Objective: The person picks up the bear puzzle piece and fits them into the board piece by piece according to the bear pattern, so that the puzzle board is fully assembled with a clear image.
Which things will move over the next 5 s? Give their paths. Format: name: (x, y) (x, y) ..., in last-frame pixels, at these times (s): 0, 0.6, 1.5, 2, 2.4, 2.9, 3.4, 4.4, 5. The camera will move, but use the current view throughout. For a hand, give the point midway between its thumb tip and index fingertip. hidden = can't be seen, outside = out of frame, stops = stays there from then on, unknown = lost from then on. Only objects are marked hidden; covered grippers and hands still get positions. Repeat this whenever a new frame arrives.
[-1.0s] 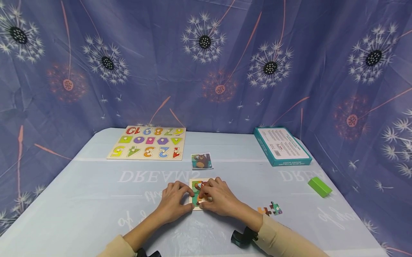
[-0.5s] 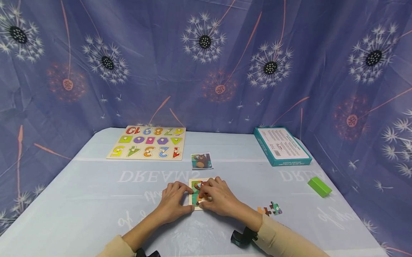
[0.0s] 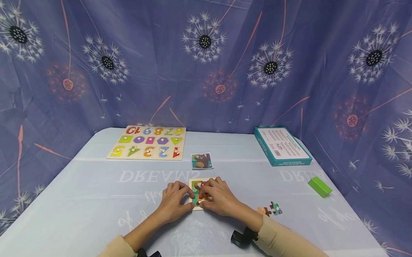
orange and brown bear belly puzzle piece: (265, 211) (265, 211) (265, 211) (265, 211) (264, 212) (264, 212) (254, 207) (216, 198) (206, 199)
right hand: (200, 204) (201, 204) (244, 204) (261, 214) (266, 216) (267, 216) (258, 210) (219, 201) (210, 203)

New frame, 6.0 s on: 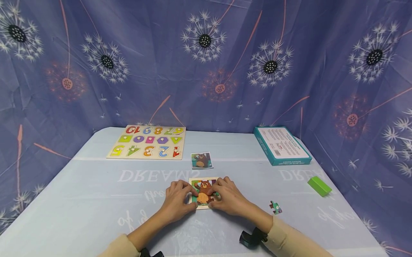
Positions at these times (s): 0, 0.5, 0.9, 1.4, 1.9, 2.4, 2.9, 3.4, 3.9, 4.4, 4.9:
right hand: (209, 203) (208, 204) (209, 204) (209, 203) (209, 204) (211, 202) (235, 196) (265, 202) (277, 210) stops

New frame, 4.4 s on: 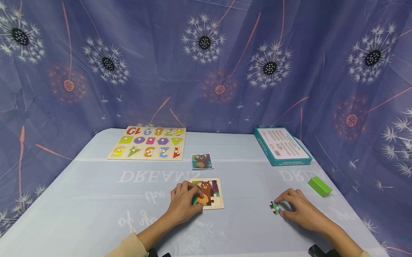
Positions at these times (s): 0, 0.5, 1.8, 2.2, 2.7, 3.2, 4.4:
teal corner puzzle piece with brown tab: (276, 208) (274, 206) (221, 197) (218, 199) (218, 200) (217, 200) hidden
right hand: (279, 211) (277, 210) (223, 202) (220, 203) unknown

